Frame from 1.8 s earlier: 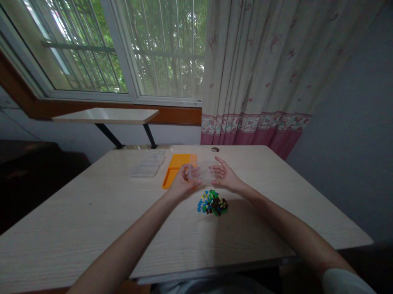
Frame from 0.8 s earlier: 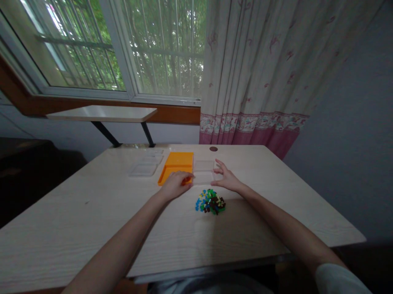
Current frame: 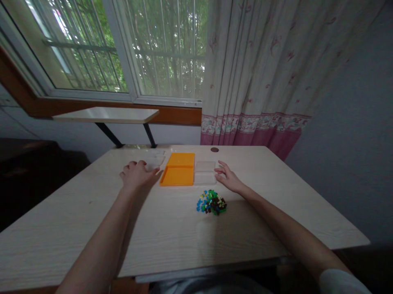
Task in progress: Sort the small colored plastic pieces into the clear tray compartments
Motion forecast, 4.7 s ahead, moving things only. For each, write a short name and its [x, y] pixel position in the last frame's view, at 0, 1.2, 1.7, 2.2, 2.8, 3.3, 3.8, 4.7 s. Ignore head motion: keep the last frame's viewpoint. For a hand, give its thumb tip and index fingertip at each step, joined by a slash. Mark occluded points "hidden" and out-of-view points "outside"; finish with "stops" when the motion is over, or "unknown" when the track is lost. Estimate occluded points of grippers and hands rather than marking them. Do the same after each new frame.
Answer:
clear hinged plastic box: [145, 168] [208, 175] [202, 181] [200, 179] [209, 190] [209, 186] [204, 172] [224, 172]
left hand: [159, 168]/[146, 163] [204, 185]/[201, 172] [205, 186]/[196, 168] [203, 186]/[197, 164] [201, 197]/[203, 177] [204, 194]/[201, 177] [201, 182]/[194, 169] [193, 184]/[195, 181]
right hand: [216, 176]/[219, 162] [211, 182]/[218, 166] [210, 189]/[205, 181] [212, 187]/[204, 180] [220, 170]/[216, 172] [224, 167]/[220, 168] [217, 185]/[221, 156] [237, 184]/[236, 158]

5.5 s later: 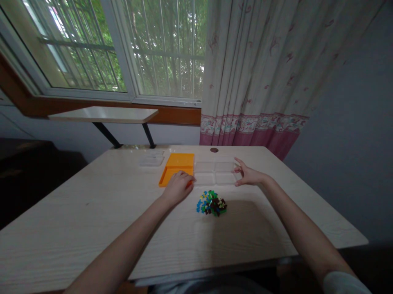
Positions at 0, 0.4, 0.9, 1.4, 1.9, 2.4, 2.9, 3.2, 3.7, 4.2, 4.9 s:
clear hinged plastic box: [152, 161] [152, 161] [152, 161] [153, 158] [155, 155] [209, 176] [208, 183] [210, 185] [213, 189] [212, 176] [249, 160]
left hand: [192, 184]/[195, 182] [193, 182]/[193, 176] [150, 166]/[151, 156] unknown
right hand: [236, 185]/[236, 158] [237, 182]/[237, 158] [246, 170]/[250, 157] [247, 171]/[253, 157] [239, 165]/[236, 157] [217, 188]/[216, 172] [215, 192]/[209, 184] [219, 187]/[212, 182] [227, 172]/[222, 175] [233, 166]/[223, 171] [256, 172]/[252, 159]

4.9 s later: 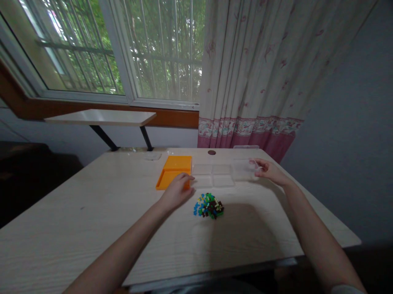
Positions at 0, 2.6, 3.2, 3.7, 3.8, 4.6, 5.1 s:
clear hinged plastic box: [246, 163] [240, 175] stops
small clear box with white label: [154, 157] hidden [195, 171] [209, 188] [209, 189] [216, 194] [210, 182]
right hand: [253, 174]/[249, 161] [252, 177]/[248, 169] [233, 177]/[230, 167] [214, 203]/[211, 185] [215, 201]/[211, 186] [224, 175]/[219, 180] [218, 197]/[219, 167]

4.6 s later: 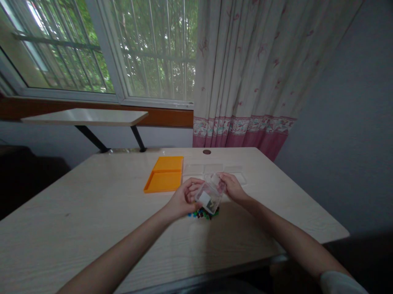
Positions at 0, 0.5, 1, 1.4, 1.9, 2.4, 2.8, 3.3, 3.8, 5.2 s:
clear hinged plastic box: [193, 173] [193, 173] [193, 173] [193, 173] [193, 173] [185, 177] stops
clear hinged plastic box: [214, 171] [214, 171] [214, 171] [214, 171] [214, 171] [206, 175] stops
clear hinged plastic box: [235, 174] [235, 174] [235, 174] [235, 174] [235, 174] [226, 175] stops
small clear box with white label: [210, 194] [204, 183] [235, 168] [255, 171] [250, 174] [243, 173] stops
orange hinged plastic box: [166, 172] [166, 172] [166, 172] [166, 172] [166, 172] [157, 173] stops
left hand: [203, 207]/[202, 185] [202, 194]/[192, 182] [184, 189]/[185, 182] [180, 190]/[182, 186] [181, 189]/[182, 189] [173, 190]/[173, 191] [173, 188]/[174, 188] [183, 210]/[190, 200] [195, 215]/[198, 203] [201, 208]/[205, 206]
right hand: [219, 175]/[214, 180] [213, 197]/[214, 167] [244, 175]/[244, 151] [265, 177]/[263, 161] [259, 182]/[254, 167] [251, 182]/[247, 165] [250, 178]/[249, 163] [220, 208]/[211, 189] [213, 204]/[210, 201] [209, 204]/[209, 203]

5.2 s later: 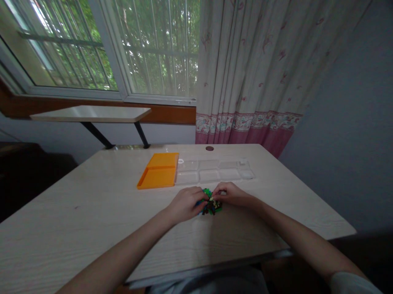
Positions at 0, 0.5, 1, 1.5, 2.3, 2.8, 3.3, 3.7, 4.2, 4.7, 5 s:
small cream plastic piece: [211, 198] [210, 197] [208, 194] [194, 178] [165, 172] [163, 174] [161, 177] stops
small brown plastic piece: hidden hidden hidden hidden hidden hidden [209, 192] [209, 193] [206, 190] [193, 174] [194, 174]
left hand: [205, 203]/[209, 201] [207, 199]/[208, 197] [205, 196]/[207, 194] [192, 181]/[191, 178] [167, 172]/[164, 172] [159, 172]/[159, 171] [206, 199]/[208, 196] [206, 197]/[208, 195] [202, 191]/[204, 188] [190, 177]/[190, 174] [191, 177]/[191, 174]
right hand: [213, 199]/[213, 199] [211, 196]/[211, 197] [212, 193]/[210, 194] [213, 215]/[209, 206] [213, 210]/[211, 205] [213, 199]/[211, 198] [212, 192]/[211, 194] [211, 193]/[211, 196] [211, 192]/[210, 194] [211, 198]/[209, 198] [211, 198]/[205, 192]

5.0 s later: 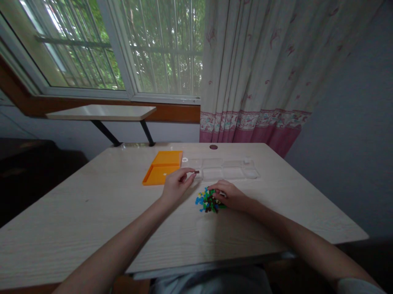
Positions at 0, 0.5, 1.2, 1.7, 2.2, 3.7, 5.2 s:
small brown plastic piece: [197, 171] [190, 170] [189, 175] stops
small green plastic piece: hidden hidden hidden [208, 192] [208, 189] [220, 174] [217, 178]
left hand: [194, 175]/[194, 172] [187, 172]/[187, 171] [200, 190]/[203, 192] [206, 194]/[206, 193] [205, 193]/[207, 191] [196, 198]/[197, 199] [203, 194]/[205, 193]
right hand: [214, 196]/[208, 190] [210, 196]/[203, 191] [211, 196]/[208, 195] [211, 193]/[209, 190] [211, 192]/[210, 190] [222, 176]/[221, 174] [218, 180]/[217, 179]

